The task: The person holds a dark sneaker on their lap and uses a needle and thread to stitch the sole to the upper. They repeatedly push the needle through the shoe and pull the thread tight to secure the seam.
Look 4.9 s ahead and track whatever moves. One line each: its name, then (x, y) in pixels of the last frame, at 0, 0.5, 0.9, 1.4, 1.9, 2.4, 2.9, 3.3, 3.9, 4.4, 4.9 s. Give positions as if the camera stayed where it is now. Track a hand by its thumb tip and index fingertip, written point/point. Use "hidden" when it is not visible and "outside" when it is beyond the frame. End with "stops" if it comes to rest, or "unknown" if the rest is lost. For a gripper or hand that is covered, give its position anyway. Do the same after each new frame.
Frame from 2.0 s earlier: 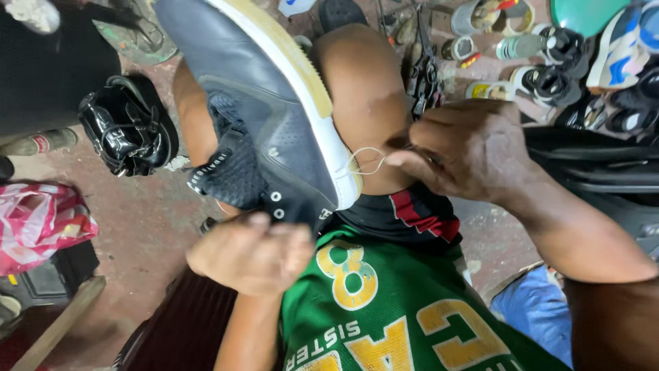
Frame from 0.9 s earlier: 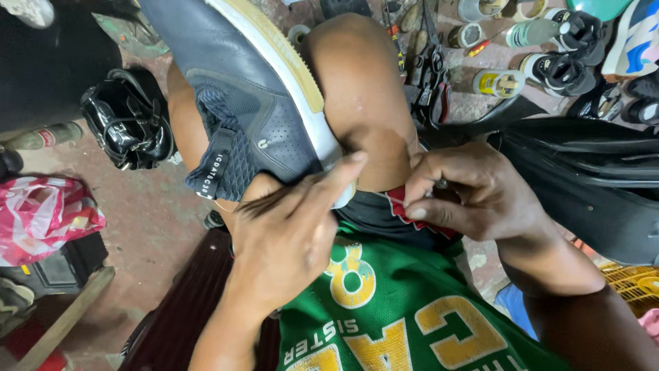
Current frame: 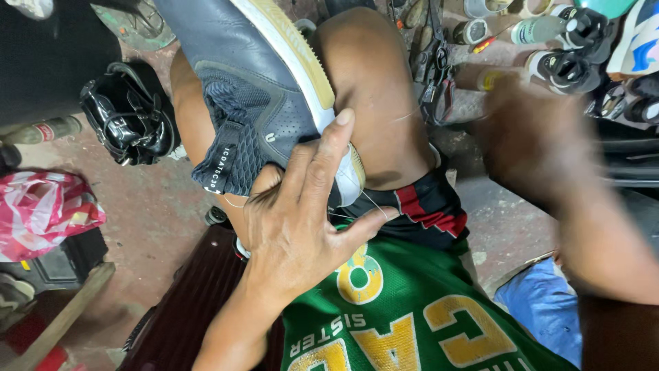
dark navy sneaker with white and gum sole: (263, 95) (279, 136) (268, 157) (255, 158) (256, 177) (259, 170) (202, 157) (227, 178) (247, 177) (235, 142) (261, 152)
stitching awl with yellowish handle: (466, 192) (463, 199) (376, 216) (365, 213) (396, 241) (398, 234) (299, 211) (327, 207) (340, 225) (313, 178) (369, 182)
white stitching thread: (373, 204) (407, 200) (403, 175) (192, 262) (358, 211) (353, 226) (349, 175) (366, 191) (369, 182) (366, 184) (364, 187)
left hand: (391, 221)/(340, 114) (255, 249)/(239, 245) (275, 251)/(260, 273) (171, 275)/(176, 276) (277, 244)/(269, 261) (272, 255)/(281, 228) (250, 230)/(225, 176) (254, 236)/(229, 207) (266, 221)/(250, 203) (269, 219)/(261, 209) (231, 272)/(225, 266)
right hand: (485, 130)/(479, 99) (468, 211)/(440, 163) (325, 257)/(346, 182) (315, 247)/(333, 171) (358, 268)/(357, 183) (363, 233)/(374, 234) (259, 199)/(283, 209) (298, 201)/(317, 210) (304, 214)/(327, 226) (268, 159)/(292, 168) (414, 123)/(407, 123)

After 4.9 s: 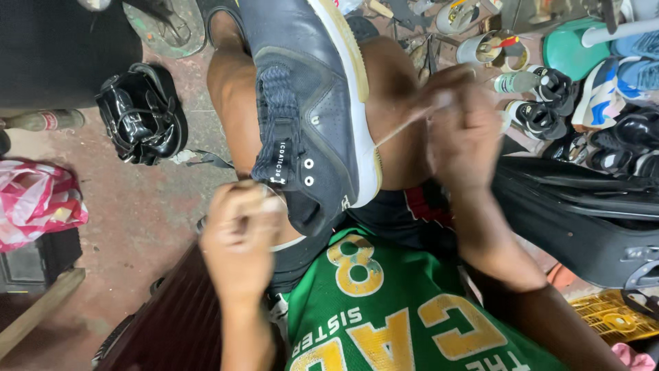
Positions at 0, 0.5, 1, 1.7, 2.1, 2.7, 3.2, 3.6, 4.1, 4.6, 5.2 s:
dark navy sneaker with white and gum sole: (311, 103) (304, 97) (361, 87) (362, 92) (326, 98) (292, 116) (269, 128) (264, 124) (273, 121) (277, 123) (299, 125)
stitching awl with yellowish handle: (408, 115) (454, 119) (502, 123) (500, 129) (443, 153) (391, 164) (354, 172) (346, 171) (344, 163) (368, 156) (395, 149)
white stitching thread: (396, 132) (383, 137) (383, 137) (383, 137) (383, 137) (383, 137) (383, 137) (383, 137) (383, 137) (383, 137) (301, 202)
left hand: (269, 207)/(264, 201) (304, 156)/(292, 120) (409, 113)/(394, 76) (398, 127)/(392, 85) (366, 187)/(348, 189) (337, 190)/(337, 178) (313, 197)/(306, 177) (310, 196)/(305, 181) (323, 192)/(319, 177) (319, 180)/(304, 167) (285, 220)/(280, 220)
right hand: (438, 86)/(430, 90) (330, 196)/(344, 149) (457, 131)/(468, 122) (451, 135)/(471, 131) (388, 169)/(409, 138) (404, 176)/(397, 150) (369, 183)/(355, 165) (366, 184)/(349, 164) (377, 192)/(351, 161) (348, 174)/(341, 162) (374, 153)/(372, 145)

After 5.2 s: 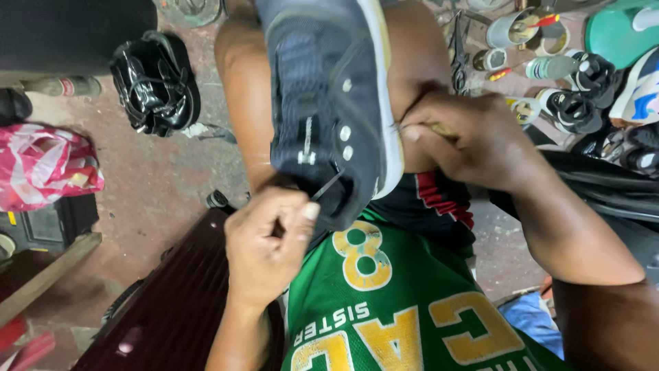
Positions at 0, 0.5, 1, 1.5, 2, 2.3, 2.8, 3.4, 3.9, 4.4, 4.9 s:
dark navy sneaker with white and gum sole: (329, 98) (319, 95) (325, 96) (328, 91) (332, 83) (332, 83) (334, 68) (339, 75) (335, 74) (345, 79) (342, 88)
stitching awl with yellowish handle: (438, 130) (389, 137) hidden hidden hidden (444, 138) hidden hidden hidden (505, 142) (424, 161)
white stitching thread: (327, 185) (255, 167) (265, 169) (267, 170) (412, 132) (404, 145) (416, 146) (419, 142) (415, 130) (456, 140) (255, 191)
left hand: (310, 204)/(304, 204) (312, 166)/(321, 140) (345, 165)/(338, 150) (349, 162)/(344, 161) (317, 177)/(306, 165) (410, 186)/(396, 167) (383, 162)/(385, 129) (430, 199)/(414, 92) (442, 189)/(413, 78) (310, 201)/(315, 194) (215, 192)/(206, 231)
right hand: (413, 134)/(411, 124) (401, 139)/(400, 139) (407, 145)/(402, 142) (386, 155)/(423, 141) (439, 126)/(476, 125) (434, 145)/(455, 138) (410, 164)/(421, 134) (437, 136)/(436, 125) (480, 163)/(455, 137) (520, 143)/(481, 105) (371, 190)/(403, 115)

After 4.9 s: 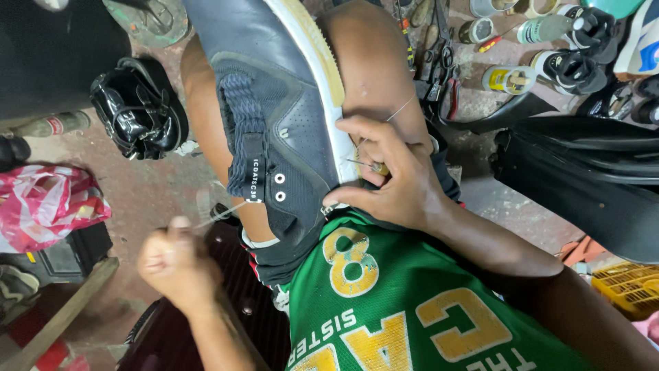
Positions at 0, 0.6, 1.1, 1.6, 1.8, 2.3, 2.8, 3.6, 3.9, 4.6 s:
dark navy sneaker with white and gum sole: (276, 108) (276, 108) (272, 112) (267, 99) (243, 83) (265, 94) (277, 95) (275, 100) (275, 102) (267, 95)
stitching awl with yellowish handle: (377, 168) (404, 177) (396, 169) (353, 161) (317, 147) (355, 116) (371, 138) (396, 170) (394, 170) (334, 137)
white stitching thread: (221, 213) (381, 171) (364, 156) (374, 101) (361, 89) (391, 82) (382, 111) stops
left hand: (182, 219)/(180, 258) (296, 201)/(296, 196) (291, 195)/(271, 220) (304, 173)/(283, 127) (290, 153)/(272, 122) (290, 177)/(269, 200) (322, 185)/(322, 172) (310, 184)/(301, 150) (310, 185)/(303, 153) (323, 169)/(282, 128)
right hand: (329, 202)/(346, 125) (377, 202)/(374, 119) (370, 167)/(381, 162) (318, 156)/(335, 163) (280, 133)/(305, 142) (321, 93)/(334, 118) (462, 97)/(438, 104) (372, 160)/(351, 143) (373, 164)/(351, 144) (367, 156)/(342, 132)

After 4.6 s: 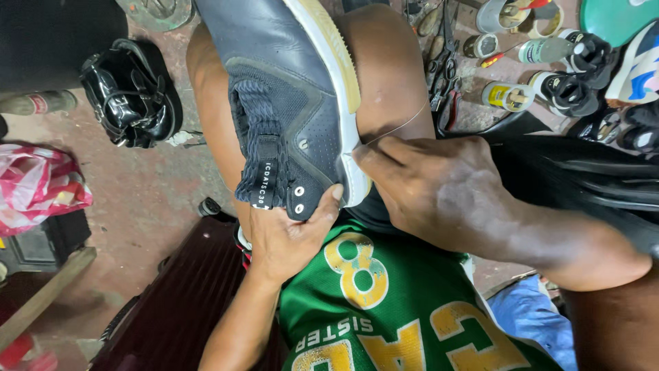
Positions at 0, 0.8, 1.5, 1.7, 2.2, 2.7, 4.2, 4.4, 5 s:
dark navy sneaker with white and gum sole: (290, 108) (313, 115) (333, 113) (306, 109) (298, 106) (297, 112) (322, 87) (316, 89) (303, 97)
stitching awl with yellowish handle: (353, 155) (418, 152) (424, 131) (421, 150) (370, 156) hidden hidden (399, 172) hidden
white stitching thread: (396, 128) (259, 211) (293, 227) (244, 188) (237, 184) (234, 183) (384, 158) (383, 171) (419, 124)
left hand: (339, 186)/(302, 142) (225, 228)/(232, 240) (239, 270)/(251, 264) (286, 211)/(298, 213) (321, 185)/(327, 166) (323, 185)/(318, 190) (370, 181)/(371, 156) (366, 195)/(368, 143) (416, 221)/(380, 125)
right hand: (385, 177)/(362, 151) (383, 153)/(385, 144) (406, 139)/(408, 137) (385, 150)/(384, 147) (385, 164)/(380, 157) (369, 164)/(382, 161) (396, 200)/(404, 157) (400, 179)/(405, 163) (533, 71)/(532, 58)

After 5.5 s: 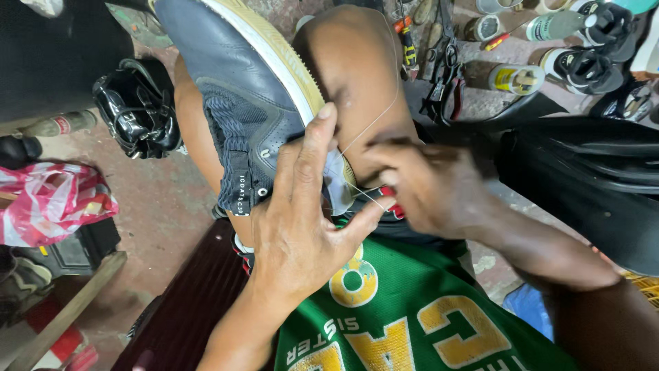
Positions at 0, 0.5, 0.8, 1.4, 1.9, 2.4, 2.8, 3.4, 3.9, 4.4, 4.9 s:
dark navy sneaker with white and gum sole: (252, 108) (262, 108) (260, 111) (260, 121) (261, 116) (255, 109) (249, 111) (262, 122) (259, 117) (256, 118) (248, 114)
stitching awl with yellowish handle: hidden (400, 175) (367, 171) (372, 173) (364, 164) (331, 174) (383, 151) (464, 116) (353, 174) (340, 173) (321, 156)
white stitching thread: (371, 196) (361, 139) (247, 220) (372, 122) (363, 162) (365, 87) (357, 85) (368, 120) stops
left hand: (383, 207)/(319, 113) (266, 230)/(267, 213) (233, 224)/(219, 266) (284, 210)/(286, 210) (280, 191)/(268, 211) (297, 193)/(280, 157) (289, 189)/(277, 159) (307, 226)/(293, 175) (300, 193)/(293, 167) (301, 195)/(293, 167) (300, 186)/(268, 148)
right hand: (392, 171)/(379, 152) (363, 218)/(370, 138) (315, 204)/(337, 124) (333, 214)/(346, 109) (343, 180)/(357, 160) (295, 164)/(319, 173) (311, 145)/(330, 162) (485, 73)/(456, 83) (354, 175)/(335, 156) (354, 176)/(330, 158) (359, 181)/(328, 154)

